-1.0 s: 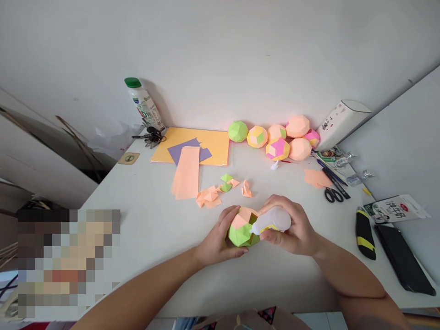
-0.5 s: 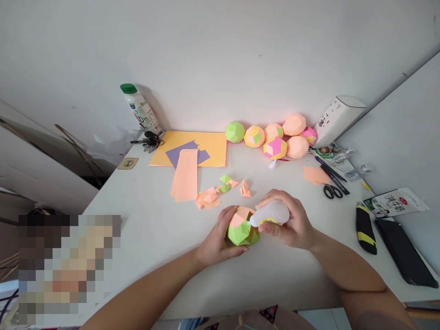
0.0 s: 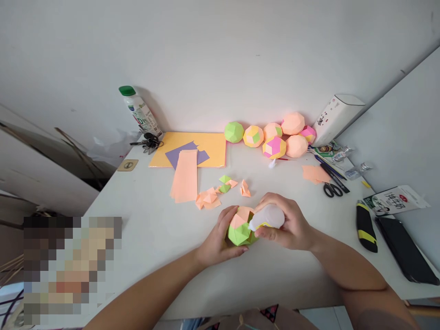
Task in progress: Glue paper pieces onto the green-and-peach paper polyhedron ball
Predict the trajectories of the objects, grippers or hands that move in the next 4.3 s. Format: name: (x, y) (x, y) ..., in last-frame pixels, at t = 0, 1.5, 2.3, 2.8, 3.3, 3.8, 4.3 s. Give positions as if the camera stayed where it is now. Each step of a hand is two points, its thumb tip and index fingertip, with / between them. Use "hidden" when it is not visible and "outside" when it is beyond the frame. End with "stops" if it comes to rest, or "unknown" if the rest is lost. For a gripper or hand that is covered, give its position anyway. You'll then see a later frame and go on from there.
white glue bottle with yellow label: (267, 217) (268, 197) (264, 202) (264, 200) (264, 197) (276, 196) (272, 197)
left hand: (247, 252)/(239, 207) (247, 250)/(240, 208) (247, 251)/(240, 207) (247, 251)/(240, 208) (246, 250)/(240, 208) (244, 248)/(226, 210) (244, 246)/(226, 210)
right hand: (254, 232)/(261, 218) (261, 194)/(264, 192) (257, 202)/(262, 197) (256, 200)/(261, 196) (267, 187)/(263, 192) (274, 201)/(282, 206) (271, 204)/(271, 206)

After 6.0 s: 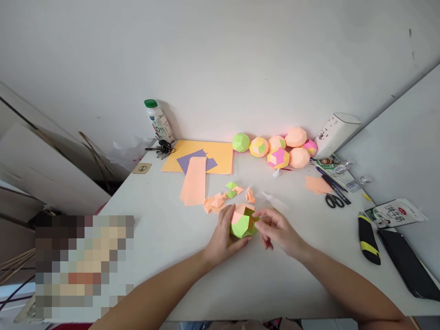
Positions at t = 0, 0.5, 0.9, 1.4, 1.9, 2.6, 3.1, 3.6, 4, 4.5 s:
folded peach paper piece: (250, 194) (249, 193) (254, 192) (262, 203) (263, 204) (258, 215) (256, 214) (254, 215) (253, 216) (251, 219)
right hand: (255, 221)/(253, 218) (248, 191)/(248, 195) (256, 191)/(254, 194) (261, 206)/(261, 206) (267, 207)/(257, 200) (257, 210)/(257, 211) (255, 210)/(257, 211) (254, 211)/(257, 212) (252, 212)/(255, 213) (251, 215)/(253, 217)

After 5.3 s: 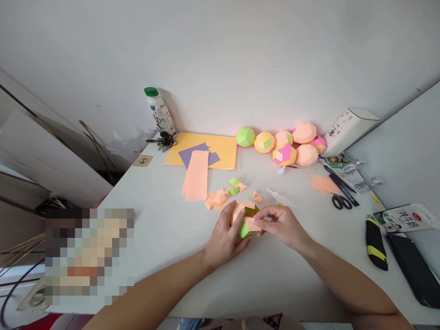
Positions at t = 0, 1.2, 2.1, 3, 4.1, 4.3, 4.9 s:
folded peach paper piece: (253, 224) (253, 226) (253, 226) (254, 228) (239, 225) (241, 228) (243, 234)
left hand: (248, 234)/(245, 209) (248, 234)/(246, 210) (248, 236)/(245, 210) (249, 236)/(249, 213) (242, 221)/(241, 224) (243, 226)/(244, 227) (246, 231)/(239, 244)
right hand: (253, 220)/(255, 222) (253, 223)/(252, 227) (251, 222)/(250, 223) (250, 222)/(255, 223) (256, 230)/(254, 233) (281, 201)/(281, 201) (279, 205)/(275, 191)

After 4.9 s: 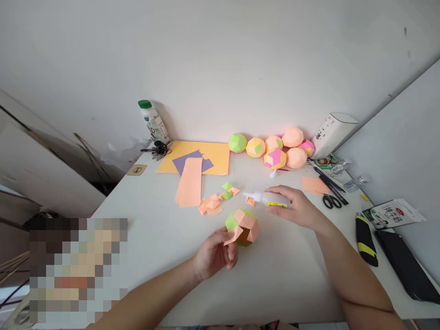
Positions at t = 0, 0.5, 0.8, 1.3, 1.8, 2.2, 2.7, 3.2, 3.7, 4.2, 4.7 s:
white glue bottle with yellow label: (270, 199) (272, 222) (273, 221) (267, 231) (267, 234) (266, 235) (266, 235) (265, 231) (265, 234) (265, 233) (266, 228)
left hand: (236, 233)/(230, 246) (238, 230)/(233, 246) (239, 232)/(236, 245) (240, 232)/(239, 244) (240, 233)/(237, 245) (241, 233)/(236, 248) stops
right hand: (267, 205)/(264, 193) (262, 238)/(265, 220) (263, 233)/(266, 216) (256, 247)/(259, 228) (255, 248)/(258, 229) (255, 249)/(257, 232) (255, 247)/(259, 234) (254, 243)/(260, 230) (253, 245)/(259, 232) (253, 247)/(259, 234) (255, 241)/(262, 228)

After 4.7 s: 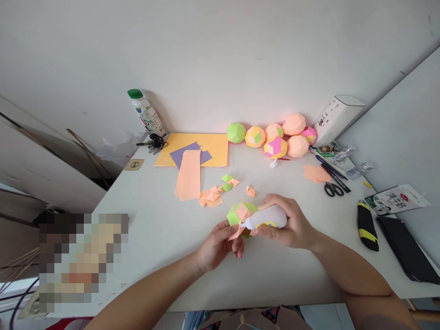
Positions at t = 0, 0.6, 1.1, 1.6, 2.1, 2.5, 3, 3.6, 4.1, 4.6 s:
green-and-peach paper polyhedron ball: (243, 218) (243, 219) (242, 220) (242, 219) (232, 208) (221, 197) (222, 198) (187, 189) (206, 193) (221, 200)
white glue bottle with yellow label: (267, 218) (265, 217) (265, 205) (259, 212) (273, 180) (271, 191) stops
folded peach paper piece: (236, 232) (236, 232) (236, 233) (235, 233) (227, 216) (223, 210) (223, 217) (191, 202) (208, 210) (223, 219)
folded green paper piece: (227, 187) (227, 187) (227, 187) (227, 187) (227, 187) (227, 187) (227, 187) (227, 187) (236, 188) (242, 210)
left hand: (241, 224)/(236, 241) (240, 225)/(239, 238) (239, 224)/(237, 240) (239, 225)/(237, 239) (229, 209)/(225, 224) (223, 204)/(225, 213) (223, 210)/(229, 219) (188, 196)/(197, 199) (207, 202)/(217, 206) (221, 212)/(229, 214)
right hand: (255, 231)/(263, 219) (256, 232)/(265, 218) (258, 213)/(267, 205) (255, 218)/(260, 212) (275, 181)/(278, 182) (272, 196)/(276, 194) (253, 195)/(249, 199) (242, 188)/(235, 189) (238, 186)/(236, 192) (242, 211)/(244, 214)

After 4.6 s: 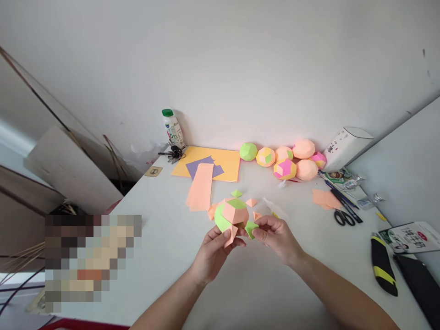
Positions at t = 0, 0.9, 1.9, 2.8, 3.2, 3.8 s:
white glue bottle with yellow label: (276, 211) (275, 208) (280, 225) (282, 233) (282, 234) (285, 233)
folded peach paper piece: (232, 236) (225, 228) (229, 230) (232, 234) stops
folded green paper piece: (250, 228) (244, 228) (248, 231) (251, 237) stops
left hand: (231, 228)/(238, 231) (226, 221)/(230, 219) (229, 223)/(239, 220) (233, 227)/(241, 224) (234, 227)/(241, 226) (234, 229)/(241, 228)
right hand: (250, 230)/(251, 233) (278, 214)/(275, 209) (277, 232)/(275, 216) (276, 237)/(277, 219) stops

